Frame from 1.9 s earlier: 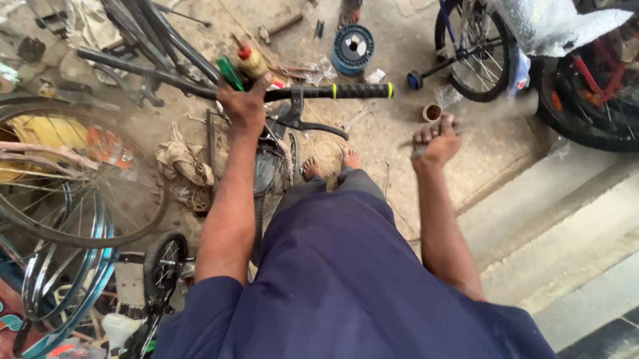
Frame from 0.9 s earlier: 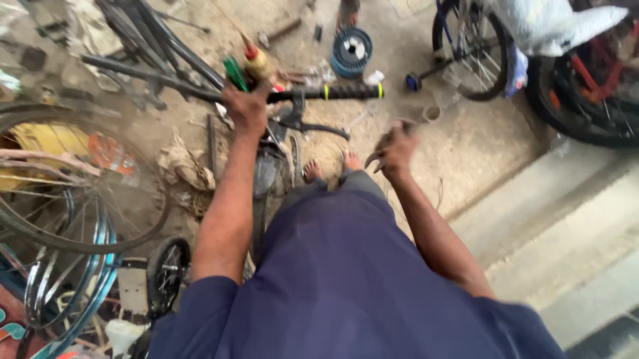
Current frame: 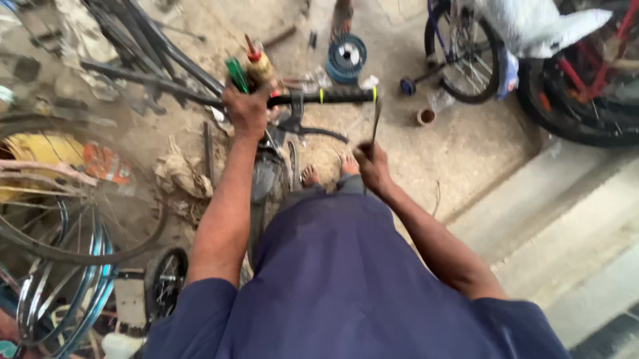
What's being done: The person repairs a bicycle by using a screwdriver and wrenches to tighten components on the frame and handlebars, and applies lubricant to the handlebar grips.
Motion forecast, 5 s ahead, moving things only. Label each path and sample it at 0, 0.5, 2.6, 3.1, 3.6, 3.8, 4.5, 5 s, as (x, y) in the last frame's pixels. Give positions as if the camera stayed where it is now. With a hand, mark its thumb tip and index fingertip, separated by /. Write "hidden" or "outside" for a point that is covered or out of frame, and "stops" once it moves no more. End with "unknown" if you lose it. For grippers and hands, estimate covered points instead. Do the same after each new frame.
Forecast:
large steel open-ended wrench: (374, 138) (425, 110) (355, 250) (367, 258) (401, 283) (418, 306) outside outside
green-handled screwdriver: (238, 76) (233, 68) (248, 120) (256, 133) (322, 176) (318, 218) (284, 317) (286, 344)
oil bottle with red nozzle: (260, 66) (256, 58) (239, 78) (247, 93) (330, 151) (311, 196) (317, 275) (300, 329)
black handlebar grip with yellow rings: hidden hidden hidden outside (327, 114) (298, 181) (286, 301) (280, 331)
black bicycle with camouflage saddle: (207, 80) (201, 71) (238, 100) stops
left hand: (273, 77)/(254, 65) (274, 76)/(254, 63) (240, 83)/(236, 90) (263, 99)/(232, 94) (334, 165)/(322, 151) (326, 206)/(307, 186) (295, 300)/(278, 304) (285, 329)/(269, 339)
right hand: (364, 143)/(364, 143) (392, 119)/(393, 124) (389, 30)/(377, 26) outside (353, 123)/(336, 93) (336, 194)/(311, 179) (327, 290)/(304, 265) (311, 335)/(282, 334)

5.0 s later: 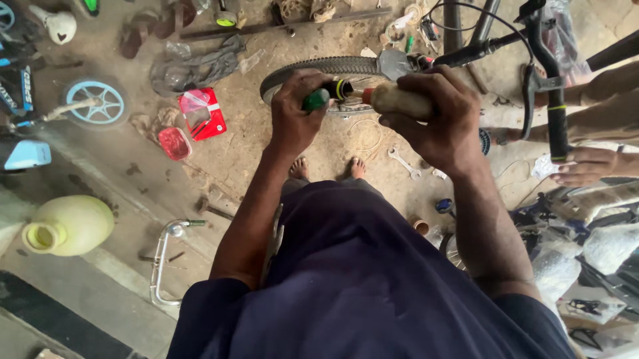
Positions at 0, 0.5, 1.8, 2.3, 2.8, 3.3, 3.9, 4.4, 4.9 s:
large steel open-ended wrench: (274, 239) (317, 242) (72, 125) outside outside outside outside outside outside
green-handled screwdriver: (316, 100) (344, 101) outside outside outside outside outside outside outside
oil bottle with red nozzle: (401, 102) (421, 90) outside outside hidden hidden hidden hidden hidden
black handlebar grip with yellow rings: (333, 90) (334, 85) outside outside outside outside outside outside outside
black bicycle with camouflage saddle: (469, 45) (469, 45) (469, 45) (469, 45) (469, 45) (469, 45) (469, 45) outside outside
left hand: (331, 97)/(328, 76) (339, 89)/(343, 76) outside outside outside outside outside outside outside
right hand: (380, 119)/(403, 80) (402, 111)/(419, 75) outside outside outside outside outside outside outside

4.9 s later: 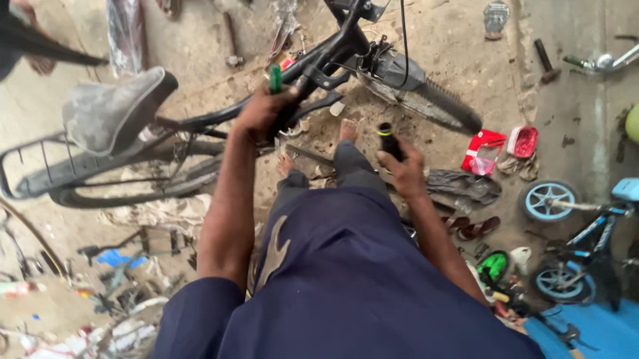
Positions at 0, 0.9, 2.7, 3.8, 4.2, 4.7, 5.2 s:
large steel open-ended wrench: (273, 254) (353, 251) (346, 209) (325, 188) (327, 189) (331, 173) (345, 178)
green-handled screwdriver: (275, 80) hidden hidden outside outside outside outside
black handlebar grip with yellow rings: (391, 146) (478, 44) (497, 18) (481, 12) (490, 21) (486, 21) (484, 19)
black bicycle with camouflage saddle: (235, 115) (256, 108) (264, 88) (253, 95) (260, 97) stops
left hand: (296, 91)/(293, 98) outside/(414, 14) outside outside outside outside outside
right hand: (381, 152)/(388, 134) (460, 49)/(474, 30) (427, 11)/(453, 9) (450, 3)/outside (449, 3)/outside outside (421, 8)/outside

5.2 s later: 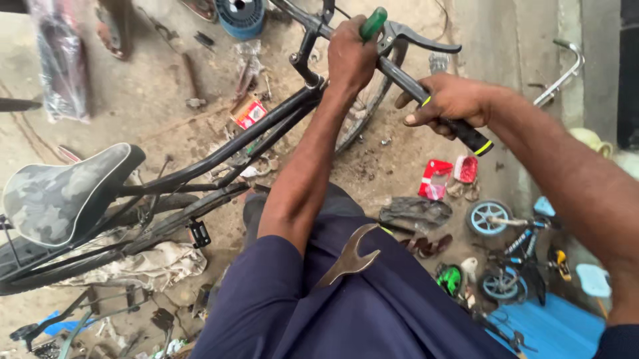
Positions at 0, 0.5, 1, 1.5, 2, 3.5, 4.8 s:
large steel open-ended wrench: (345, 261) (360, 238) (375, 213) (431, 176) (434, 177) (421, 132) (432, 158)
green-handled screwdriver: (371, 25) (359, 28) (359, 25) (352, 15) (356, 14) (348, 19) (345, 29)
black handlebar grip with yellow rings: (456, 126) (508, 148) stops
black bicycle with camouflage saddle: (235, 155) (247, 174) (286, 152) (298, 143) (301, 139) (295, 140) (294, 149)
left hand: (375, 27)/(371, 34) (375, 21)/(370, 28) (375, 27)/(359, 50) (368, 23)/(354, 47) (368, 24)/(351, 46) (363, 31)/(346, 49) (365, 32)/(349, 49)
right hand: (408, 121)/(401, 104) (326, 298)/(320, 273) (376, 227)/(393, 221) (423, 166)/(424, 167) (423, 169)/(425, 169) (401, 142)/(405, 140) (425, 151)/(423, 150)

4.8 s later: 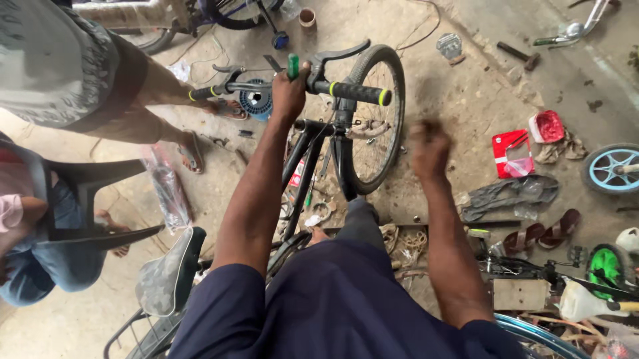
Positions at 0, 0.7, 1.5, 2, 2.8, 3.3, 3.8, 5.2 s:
large steel open-ended wrench: (427, 130) (476, 127) (394, 132) (368, 157) (499, 148) (488, 188) hidden (464, 156)
green-handled screwdriver: (293, 67) (292, 64) (287, 73) (327, 156) (481, 148) (475, 192) hidden (460, 162)
black bicycle with camouflage saddle: (298, 175) (295, 168) (297, 177) (272, 215) (297, 205) (305, 242) (321, 234) (321, 234)
left hand: (307, 60)/(306, 79) (306, 63)/(306, 85) (300, 62)/(302, 77) (339, 145)/(326, 150) (330, 64)/(334, 72) (336, 89)/(344, 95) (406, 312)/(405, 315) (475, 309)/(473, 313)
right hand: (417, 127)/(417, 127) (446, 118)/(446, 118) (387, 148)/(387, 142) (366, 173)/(364, 178) (483, 161)/(494, 162) (485, 200)/(483, 195) (500, 201)/(502, 195) (479, 164)/(483, 158)

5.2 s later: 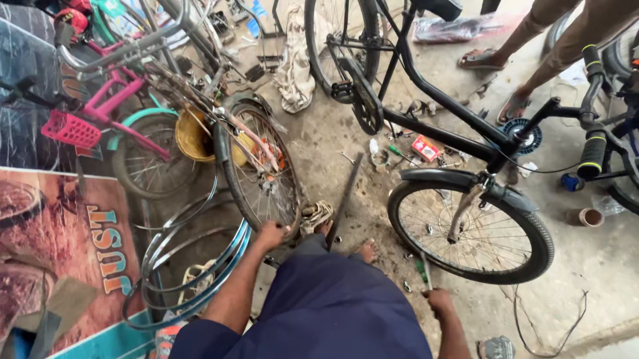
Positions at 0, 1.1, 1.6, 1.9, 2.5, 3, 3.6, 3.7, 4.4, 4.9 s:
large steel open-ended wrench: (428, 277) (378, 268) (382, 267) (384, 267) (388, 266) (374, 279) (389, 293) (398, 300) (423, 315) (423, 316)
green-handled screwdriver: (422, 271) (374, 264) (377, 263) (379, 263) (383, 261) (370, 276) (384, 286) (392, 293) (419, 307) (418, 311)
left hand: (290, 227)/(283, 226) (306, 102)/(333, 110) (282, 229)/(273, 225) (277, 226)/(267, 224) (279, 206)/(274, 205) (269, 212)/(264, 214) (270, 214)/(265, 217) (273, 230)/(268, 231) (292, 250)/(287, 249) (298, 241)/(292, 241)
right hand: (416, 286)/(420, 293) (366, 272)/(374, 278) (367, 267)/(374, 272) (367, 268)/(375, 273) (375, 272)/(384, 273) (363, 286)/(372, 290) (378, 298)/(389, 303) (387, 306)/(398, 313) (415, 322)/(422, 330) (411, 327)/(419, 333)

